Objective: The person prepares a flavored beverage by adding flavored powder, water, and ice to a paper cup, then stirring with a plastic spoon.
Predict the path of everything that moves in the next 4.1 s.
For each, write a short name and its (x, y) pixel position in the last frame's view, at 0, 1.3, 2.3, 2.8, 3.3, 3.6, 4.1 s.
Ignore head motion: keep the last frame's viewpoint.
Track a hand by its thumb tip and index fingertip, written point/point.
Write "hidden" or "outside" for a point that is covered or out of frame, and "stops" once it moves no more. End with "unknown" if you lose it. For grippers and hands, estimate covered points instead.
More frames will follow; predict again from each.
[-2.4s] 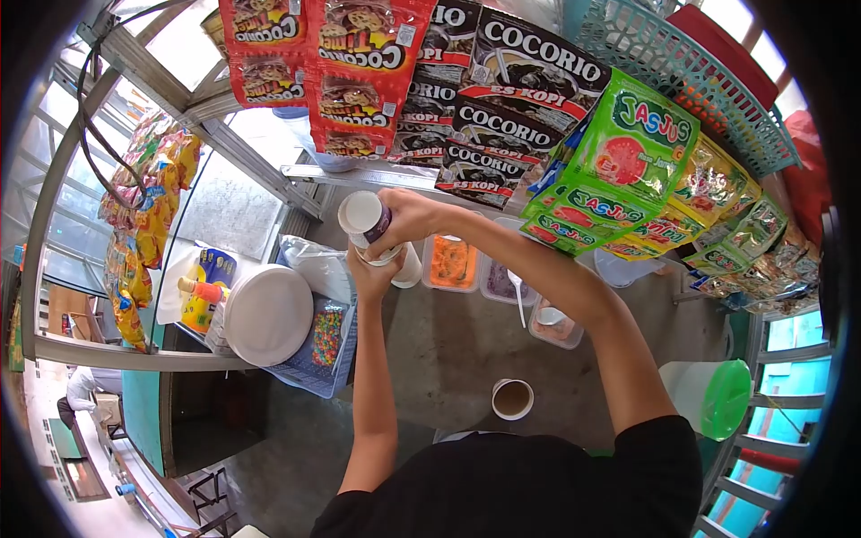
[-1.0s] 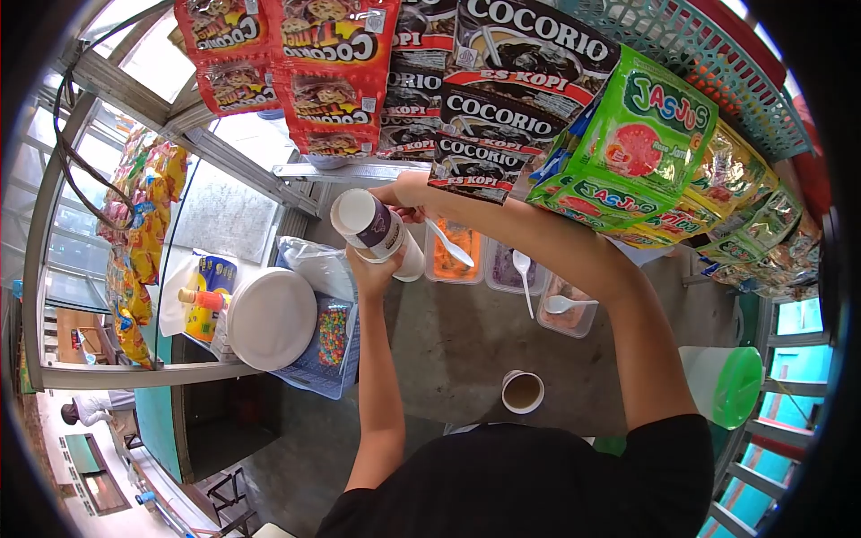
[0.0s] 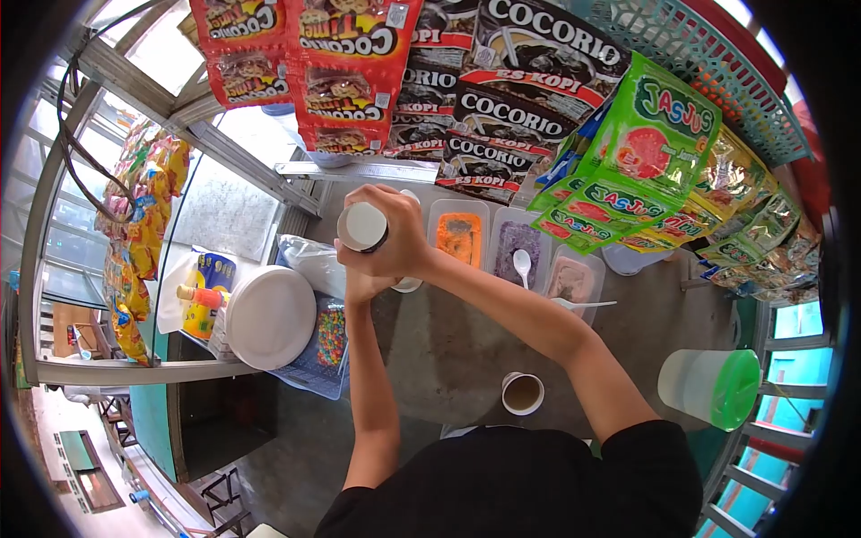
tall stack of paper cups: (370, 234) (497, 303) (661, 384) (568, 382) (428, 286) (415, 278) (374, 257)
printed paper cup: hidden hidden (510, 418) (428, 370) (410, 370) (419, 358) (401, 370)
left hand: (393, 257)/(358, 210) (341, 347)/(361, 272) (443, 406)/(461, 394) (390, 368)/(401, 361) (383, 352)/(395, 346) (395, 335)/(402, 333) (394, 299)/(355, 266)
right hand: (342, 243)/(348, 207) (636, 290)/(607, 224) (748, 369)/(741, 348) (685, 357)/(678, 336) (502, 240)/(521, 234) (452, 224)/(474, 220) (313, 249)/(336, 220)

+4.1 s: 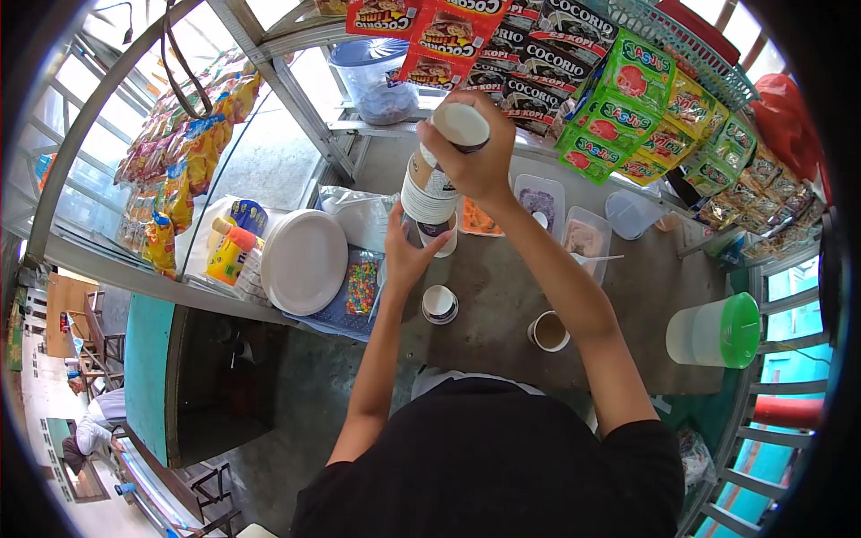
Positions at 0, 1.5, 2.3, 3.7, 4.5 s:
tall stack of paper cups: (437, 175) (394, 158) (427, 171) (442, 196) (442, 196)
printed paper cup: (440, 304) (440, 304) (443, 304) (548, 279) (560, 254)
white plastic spoon: hidden (501, 226) (520, 276) hidden hidden
left hand: (441, 228)/(406, 199) (436, 203)/(404, 169) (454, 214)/(419, 179) (509, 311)/(486, 227) (395, 159)/(358, 136)
right hand: (422, 125)/(442, 108) (420, 228)/(450, 188) (446, 327)/(444, 278) (559, 323)/(568, 250) (566, 273)/(580, 238)

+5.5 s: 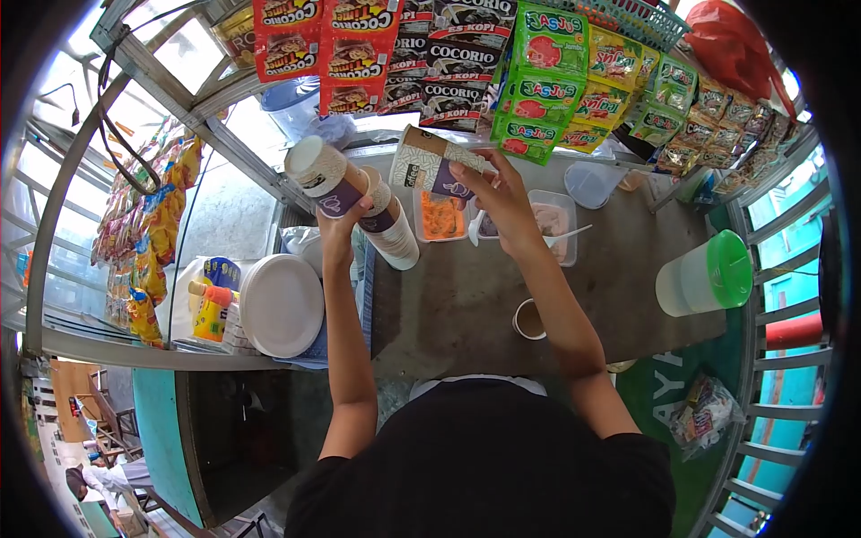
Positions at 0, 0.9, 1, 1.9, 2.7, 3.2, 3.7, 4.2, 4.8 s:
tall stack of paper cups: (383, 222) (383, 222) (383, 222) (383, 222) (377, 213) (400, 221) (455, 235) (452, 237) (438, 247)
printed paper cup: (437, 165) (495, 281) (479, 287) (411, 294) (399, 292) stops
white plastic spoon: hidden hidden hidden (434, 281) (414, 288) stops
left hand: (365, 199)/(346, 175) (493, 303)/(434, 224) (506, 306)/(473, 236) (431, 302)/(405, 290) (420, 329)/(391, 324) (357, 300)/(342, 295) (390, 243)/(388, 246) (355, 210)/(359, 212) (453, 262)/(382, 219)
right hand: (452, 166)/(460, 153) (542, 283)/(492, 221) (522, 290)/(482, 229) (459, 240)/(443, 247) (369, 247)/(391, 182) (390, 250)/(407, 193) (432, 253)/(450, 222) (474, 243)/(465, 224) (498, 261)/(454, 247)

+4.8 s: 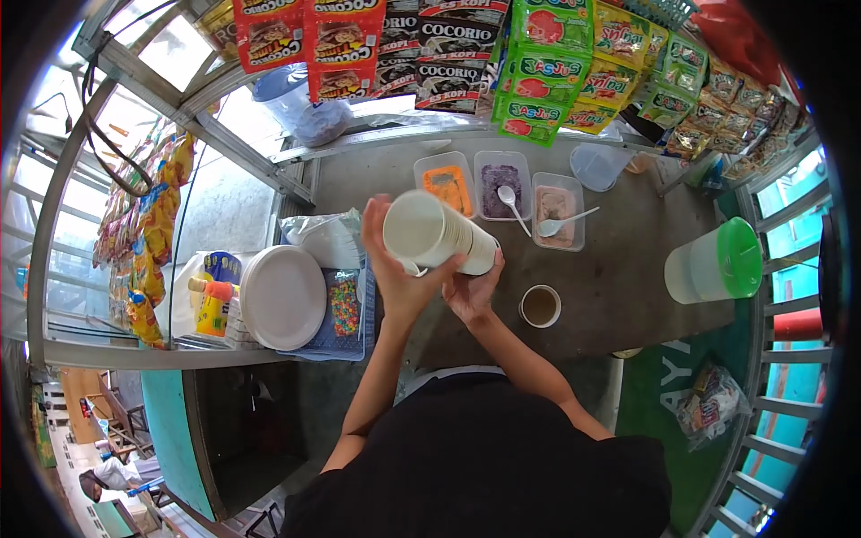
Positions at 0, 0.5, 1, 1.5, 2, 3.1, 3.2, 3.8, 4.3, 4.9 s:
tall stack of paper cups: (437, 235) (475, 278) (421, 180) (424, 162) (431, 194) (346, 210) (354, 225) (388, 244) (378, 275) (366, 269)
shorter stack of paper cups: hidden hidden hidden hidden hidden (457, 195) (457, 195) (457, 195) (439, 179) (443, 182)
printed paper cup: hidden hidden (489, 243) (488, 228) (491, 221) (595, 239) (595, 224) (509, 219) (395, 222) (383, 221)
left hand: (454, 250)/(378, 207) (506, 300)/(471, 225) (448, 194)/(414, 142) (421, 169)/(392, 127) (388, 195)/(400, 147) (294, 192)/(328, 159) (304, 202)/(339, 169) (352, 210)/(395, 191) (335, 295)/(367, 229) (322, 298)/(351, 234)
right hand: (503, 247)/(456, 233) (509, 251)/(456, 235) (511, 237)/(472, 223) (507, 234)/(472, 224) (505, 238)/(474, 225) (638, 254)/(590, 227) (629, 251)/(587, 214) (529, 240)/(519, 205) (431, 188)/(447, 168) (427, 191)/(453, 150)

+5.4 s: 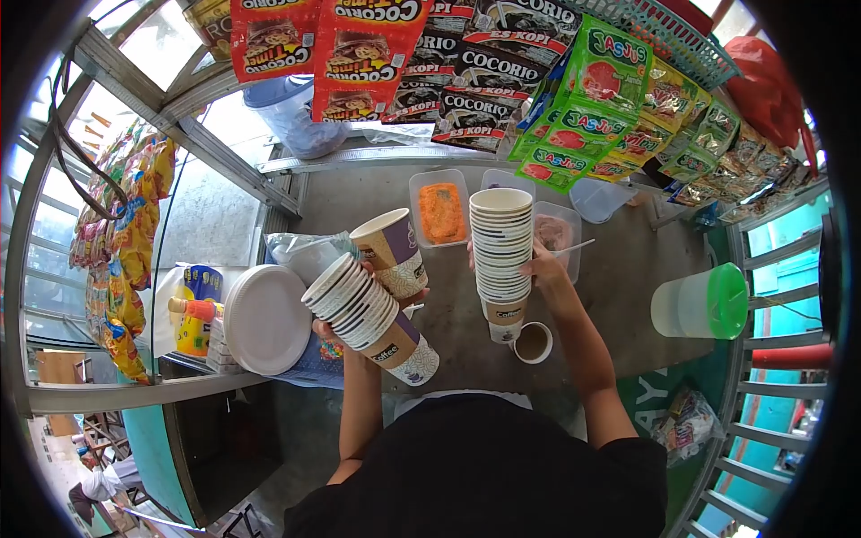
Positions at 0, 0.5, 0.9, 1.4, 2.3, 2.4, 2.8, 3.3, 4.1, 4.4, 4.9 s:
tall stack of paper cups: (369, 317) (375, 324) (414, 320) (415, 413) (370, 295) (374, 293) (417, 319) (430, 299) (432, 313) (429, 309) (434, 306)
shorter stack of paper cups: (502, 262) (477, 290) (504, 316) stops
printed paper cup: (390, 252) (397, 250) (455, 249) (508, 358) (496, 277) (484, 282) hidden hidden hidden hidden hidden
left hand: (321, 337)/(365, 265) (315, 349)/(364, 271) (366, 352)/(419, 274) (413, 430)/(454, 342) (313, 296)/(345, 241) (318, 294)/(343, 243) (375, 384)/(434, 259) (417, 330)/(440, 243) (464, 366)/(459, 281) (473, 363)/(464, 280) (471, 355)/(455, 278)
right hand: (519, 273)/(478, 229) (464, 320)/(466, 253) (487, 332)/(488, 246) (520, 393)/(530, 383) (511, 311)/(516, 290) (506, 304)/(512, 272) (466, 410)/(428, 368) (458, 382)/(452, 331) (465, 391)/(465, 338) (463, 381)/(469, 324) (455, 388)/(451, 329)

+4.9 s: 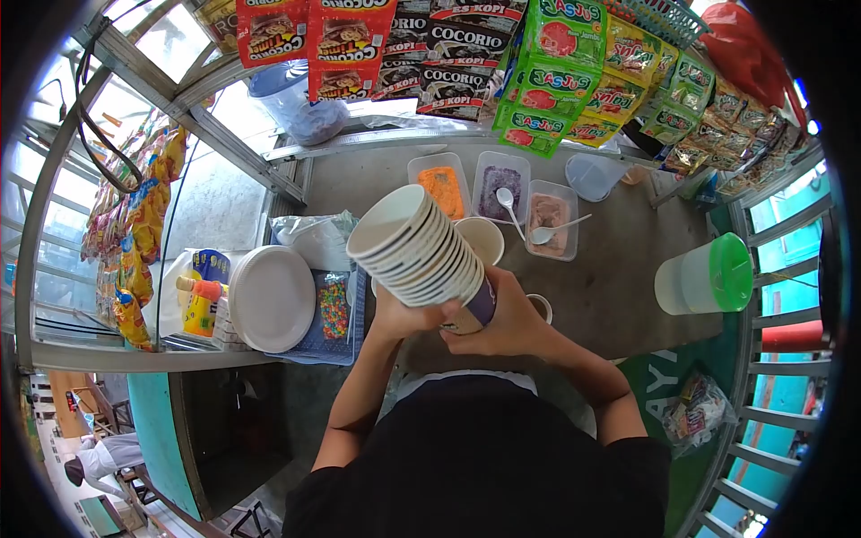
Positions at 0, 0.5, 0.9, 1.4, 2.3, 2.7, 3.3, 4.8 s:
tall stack of paper cups: (420, 258) (325, 269) (338, 265) (414, 251) (605, 203) (509, 204) (481, 232) (289, 218)
shorter stack of paper cups: (480, 241) (480, 241) (480, 241) (480, 241) (480, 241) (463, 259) (462, 270) (455, 253)
left hand: (456, 303)/(442, 235) (266, 299)/(307, 197) (280, 297)/(313, 199) (474, 304)/(440, 213) (465, 270)/(434, 199) (493, 280)/(459, 210) (465, 274)/(429, 177) (253, 231)/(272, 205)
right hand: (443, 341)/(438, 282) (471, 327)/(498, 267) (478, 329)/(495, 263) (462, 331)/(477, 246) (574, 267)/(600, 196) (465, 256)/(493, 190) (470, 279)/(507, 206) (470, 276)/(462, 227)

